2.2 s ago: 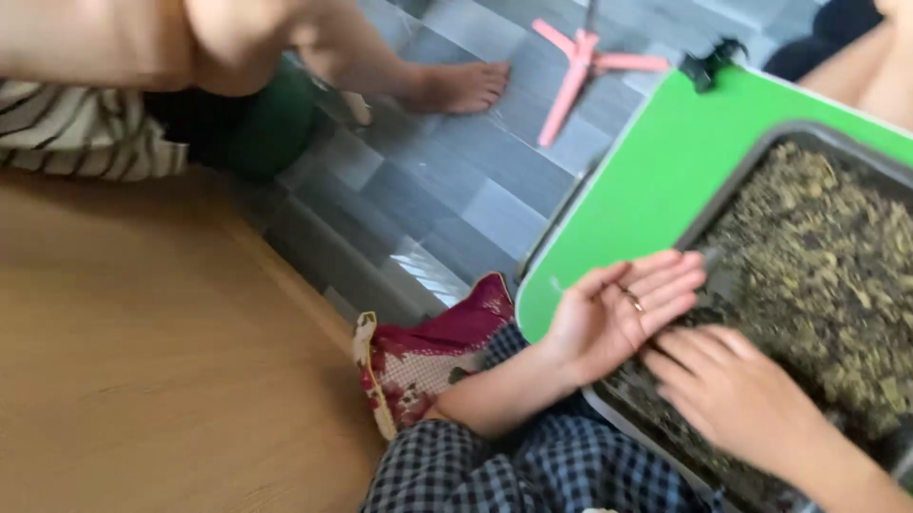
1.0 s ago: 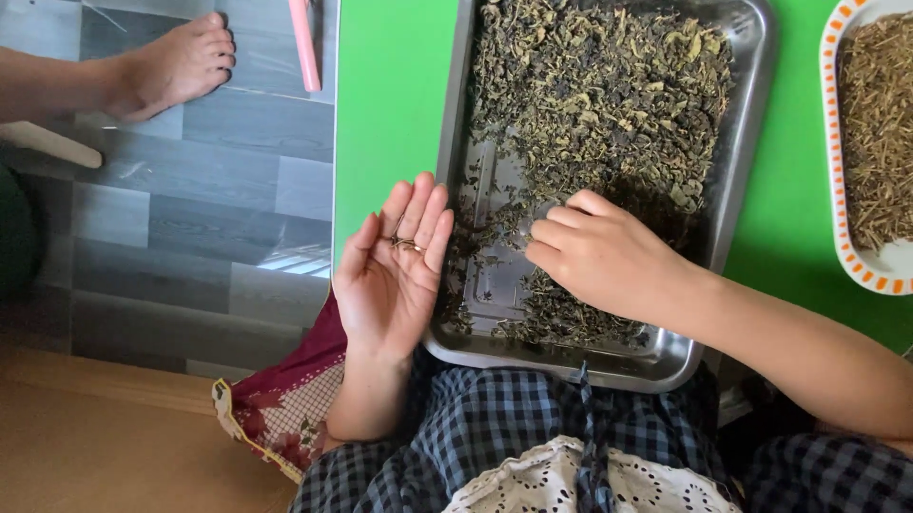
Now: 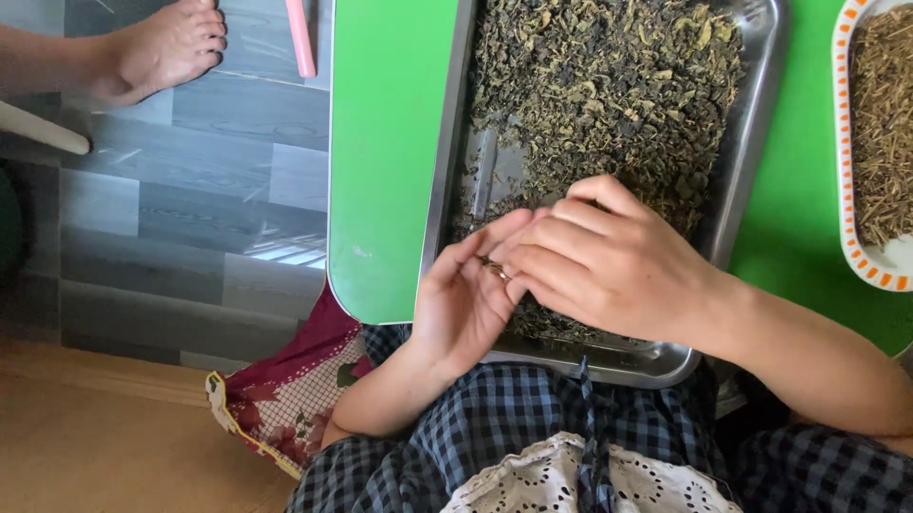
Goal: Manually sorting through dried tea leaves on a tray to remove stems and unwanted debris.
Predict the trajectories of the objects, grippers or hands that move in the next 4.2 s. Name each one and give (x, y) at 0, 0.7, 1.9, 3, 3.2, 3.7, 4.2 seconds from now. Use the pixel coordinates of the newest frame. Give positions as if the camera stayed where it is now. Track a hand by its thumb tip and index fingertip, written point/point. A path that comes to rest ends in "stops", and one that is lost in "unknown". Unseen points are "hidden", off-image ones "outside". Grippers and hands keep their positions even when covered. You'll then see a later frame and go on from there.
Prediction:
small bunch of tea stems: (489, 265) (464, 253) (493, 262) (494, 262) (491, 261) (501, 266) (502, 272)
left hand: (477, 233)/(524, 212) (445, 224)/(490, 198) (474, 232)/(525, 205) (475, 231)/(530, 198) (471, 231)/(526, 196) (478, 235)/(537, 197) (485, 236)/(543, 219)
right hand: (520, 264)/(512, 261) (544, 254)/(540, 255) (563, 224)/(571, 227) (476, 371)/(455, 364) (481, 374)/(480, 366) (527, 251)/(530, 258) (559, 223)/(576, 240)

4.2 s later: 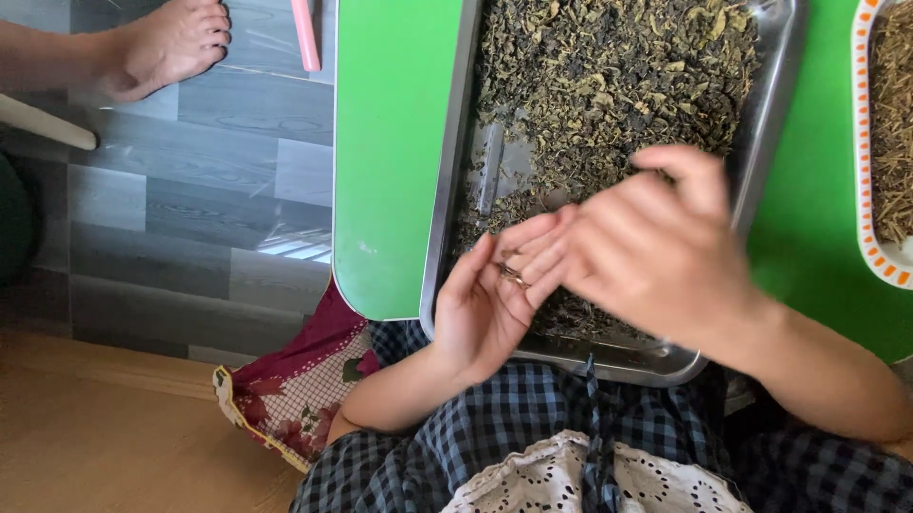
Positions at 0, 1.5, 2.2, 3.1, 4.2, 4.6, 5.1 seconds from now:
small bunch of tea stems: (508, 271) (455, 248) (448, 247) (433, 238) (488, 260) (492, 262) (544, 291)
left hand: (490, 234)/(549, 217) (441, 231)/(474, 192) (425, 219)/(468, 191) (404, 215)/(438, 184) (472, 232)/(512, 212) (473, 240)/(515, 215) (535, 260)/(584, 250)
right hand: (565, 221)/(583, 238) (540, 248)/(535, 245) (571, 322)/(540, 303) (559, 254)/(543, 245) (612, 274)/(604, 260) (609, 281)/(606, 270) (604, 304)/(599, 269)

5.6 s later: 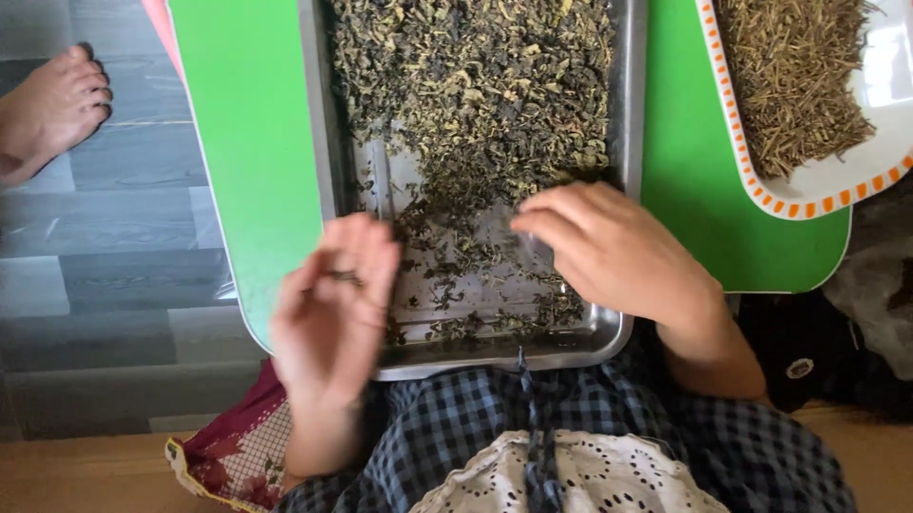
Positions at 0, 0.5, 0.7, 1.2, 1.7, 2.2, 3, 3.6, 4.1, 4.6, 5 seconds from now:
small bunch of tea stems: (344, 276) (334, 278) (314, 280) (323, 284) (310, 282) (312, 282) (296, 283) (295, 283) (334, 290) (249, 280) (277, 274)
left hand: (319, 261)/(344, 226) (297, 264)/(324, 228) (274, 271)/(295, 235) (281, 275)/(309, 237) (271, 271)/(293, 236) (278, 272)/(304, 238) (261, 265)/(293, 222) (258, 266)/(287, 223) (305, 265)/(341, 225) (204, 271)/(223, 223) (235, 259)/(258, 211)
right hand: (557, 246)/(523, 237) (560, 296)/(520, 281) (566, 332)/(517, 313) (515, 333)/(476, 332) (433, 337)/(442, 339) (446, 297)/(449, 301) (459, 303)/(456, 308) (442, 306)/(454, 318) (400, 289)/(377, 289) (450, 313)/(408, 315) (419, 286)/(415, 288)

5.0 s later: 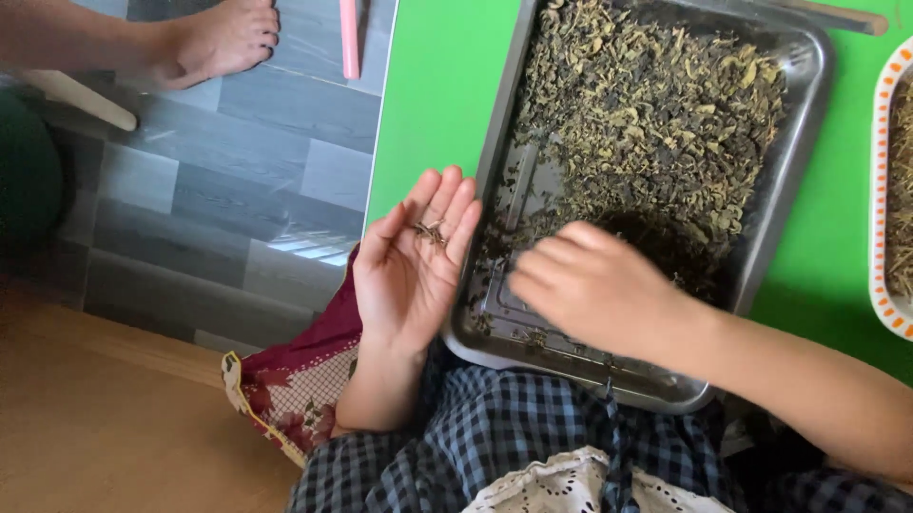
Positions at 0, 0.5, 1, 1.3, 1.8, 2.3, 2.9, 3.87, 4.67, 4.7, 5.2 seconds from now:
small bunch of tea stems: (428, 232) (515, 233) (574, 291) (600, 286) (590, 305) (590, 316) (589, 327) hidden hidden hidden hidden
left hand: (400, 208)/(434, 174) (498, 184)/(577, 134) (581, 234)/(631, 235) (610, 249)/(665, 246) (600, 272)/(660, 267) (584, 297)/(636, 298) (590, 290)/(645, 298) (248, 42)/(228, 11) (229, 54)/outside (229, 57)/outside (221, 50)/outside
right hand: (531, 285)/(527, 286) (550, 288)/(542, 275) (680, 284)/(670, 282) (664, 294)/(656, 289) (626, 335)/(609, 324) (634, 340)/(611, 333) (650, 393)/(647, 385) outside/(886, 406) (681, 369)/(657, 359) (680, 368)/(656, 358) (664, 366)/(640, 352)

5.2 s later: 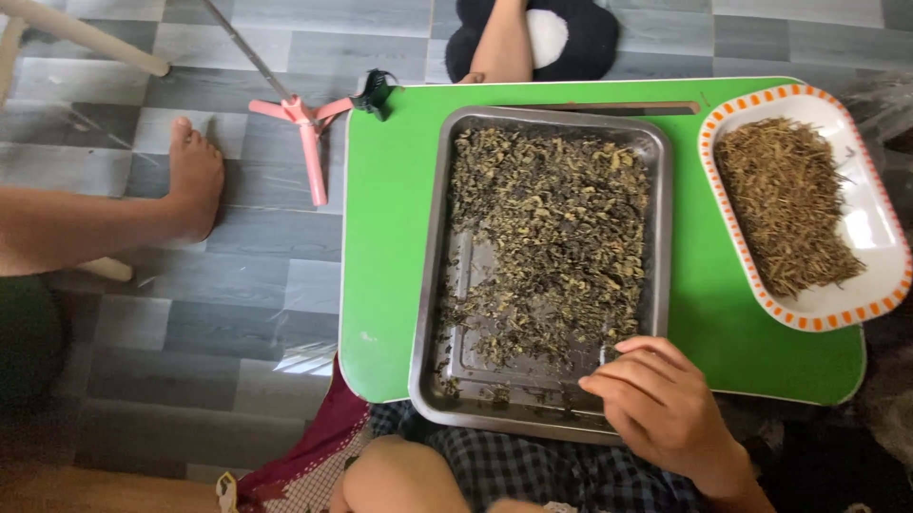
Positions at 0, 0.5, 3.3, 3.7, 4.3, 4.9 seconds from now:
left hand: (209, 196)/(196, 160) (217, 327)/(198, 302) (363, 290)/(356, 291) (387, 299)/(391, 267) (445, 337)/(454, 315) (339, 323)/(332, 292)

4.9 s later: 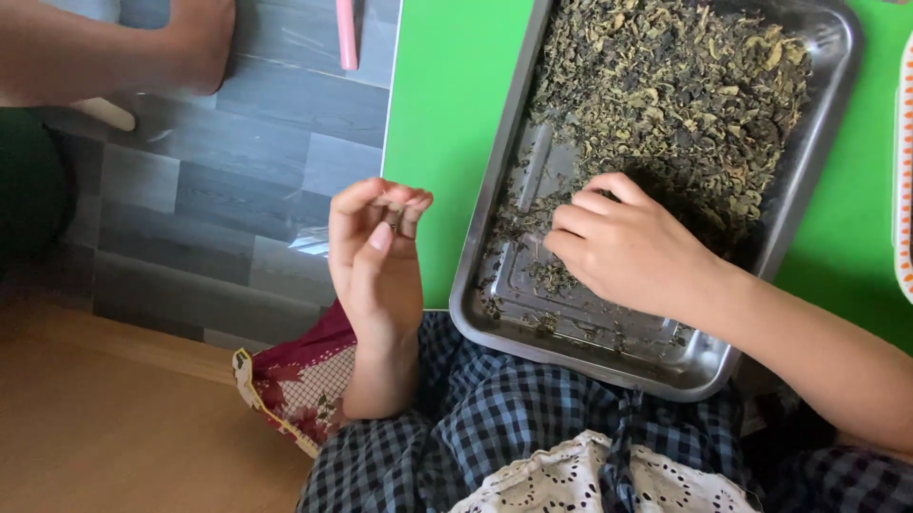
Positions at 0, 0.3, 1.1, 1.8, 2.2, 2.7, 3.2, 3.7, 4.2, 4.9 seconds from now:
left hand: (386, 230)/(381, 188) (367, 226)/(360, 186) (415, 225)/(450, 163) (433, 233)/(468, 199) (439, 232)/(470, 205) (457, 235)/(484, 214) (460, 232)/(484, 213) (501, 238)/(544, 211) (391, 211)/(406, 245) (414, 207)/(425, 233)
right hand: (559, 254)/(554, 249) (547, 245)/(548, 250) (549, 248)/(551, 251) (572, 237)/(567, 238) (566, 236)/(562, 236) (578, 235)/(572, 229) (565, 257)/(559, 256) (528, 259)/(538, 258) (529, 253)/(536, 255) (534, 241)/(540, 244)

